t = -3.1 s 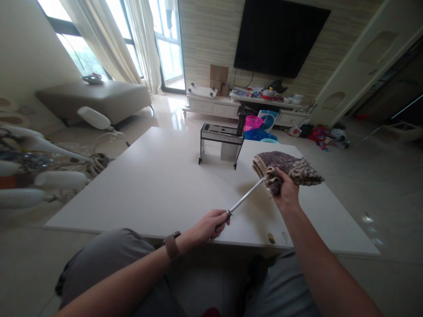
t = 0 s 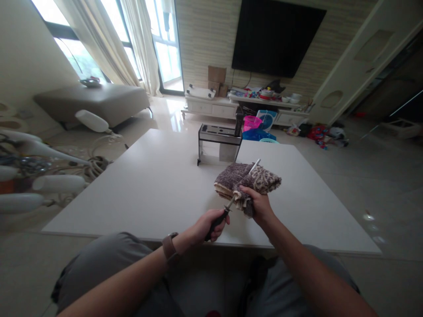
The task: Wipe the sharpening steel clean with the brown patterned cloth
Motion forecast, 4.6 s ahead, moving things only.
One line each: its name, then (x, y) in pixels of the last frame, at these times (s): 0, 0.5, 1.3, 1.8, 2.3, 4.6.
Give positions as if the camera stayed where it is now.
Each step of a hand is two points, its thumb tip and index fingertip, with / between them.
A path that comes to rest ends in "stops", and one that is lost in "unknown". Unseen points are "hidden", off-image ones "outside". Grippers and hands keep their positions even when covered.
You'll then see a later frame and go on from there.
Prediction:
sharpening steel with black handle: (233, 199) (239, 204) (239, 204) (228, 189) (230, 190) (232, 195)
brown patterned cloth: (247, 180) (263, 176) (288, 169) (245, 182) (234, 189) (270, 172)
left hand: (225, 209)/(228, 223) (229, 215)/(230, 228) (227, 215)/(228, 228) (221, 204)/(223, 215) (224, 207)/(221, 215) (223, 209)/(224, 221)

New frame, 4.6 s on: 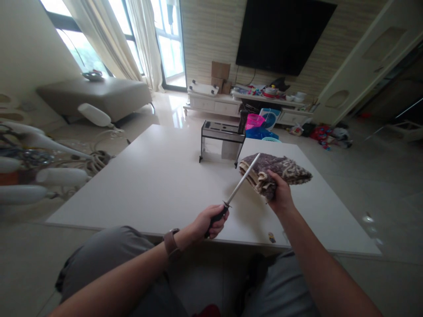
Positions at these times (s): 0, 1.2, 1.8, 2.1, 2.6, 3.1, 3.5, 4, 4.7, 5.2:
sharpening steel with black handle: (234, 193) (238, 197) (233, 190) (235, 192) (240, 198) (233, 188) (235, 189) (241, 200) (232, 188) (241, 198)
brown patterned cloth: (274, 171) (291, 170) (236, 187) (243, 183) (290, 168) (235, 187) (239, 185) (277, 169) (235, 187) (272, 169)
left hand: (225, 206)/(225, 218) (230, 211)/(228, 220) (231, 213)/(229, 211) (227, 204)/(228, 216) (230, 210)/(229, 220) (230, 210)/(228, 206) (229, 208)/(226, 217) (233, 214)/(229, 225) (228, 205)/(224, 211) (234, 213)/(229, 221)
right hand: (267, 171)/(267, 170) (279, 167)/(281, 166) (228, 197)/(231, 192) (236, 187)/(240, 183) (280, 166)/(283, 166) (227, 195)/(230, 191) (232, 191)/(235, 186) (269, 169)/(272, 170) (228, 194)/(231, 190) (265, 172)/(268, 171)

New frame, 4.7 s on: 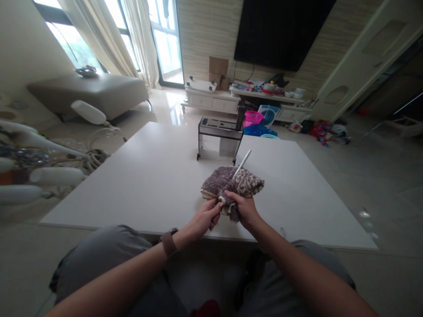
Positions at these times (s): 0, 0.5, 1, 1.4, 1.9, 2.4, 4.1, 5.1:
sharpening steel with black handle: (229, 186) (238, 195) (231, 187) (229, 190) (234, 194) (235, 191) (230, 185) (238, 197)
brown patterned cloth: (232, 184) (270, 166) (267, 168) (232, 186) (250, 173) (286, 165) (262, 171) (278, 164)
left hand: (225, 203)/(221, 209) (231, 211)/(226, 219) (225, 205)/(222, 213) (226, 205)/(224, 212) (223, 204)/(226, 217) (226, 204)/(226, 215) (224, 202)/(222, 211) (228, 208)/(228, 220)
right hand: (225, 191)/(228, 188) (262, 169)/(266, 168) (260, 169)/(261, 168) (226, 192)/(228, 189) (243, 177)/(247, 176) (275, 163)/(276, 164) (256, 171)/(258, 169) (269, 165)/(271, 165)

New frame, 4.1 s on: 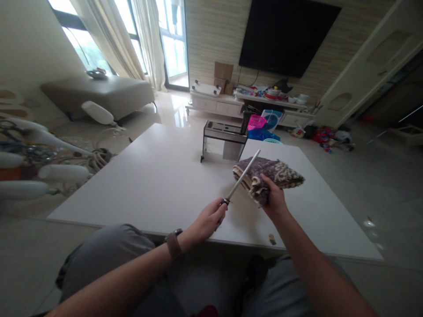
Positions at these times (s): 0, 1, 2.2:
sharpening steel with black handle: (235, 188) (242, 200) (242, 203)
brown patterned cloth: (267, 175) (283, 169) (293, 171)
left hand: (228, 204)/(226, 213) (232, 211)/(232, 223) (234, 213)/(230, 222)
right hand: (261, 175)/(263, 173) (274, 170)/(276, 169) (283, 169)/(285, 169)

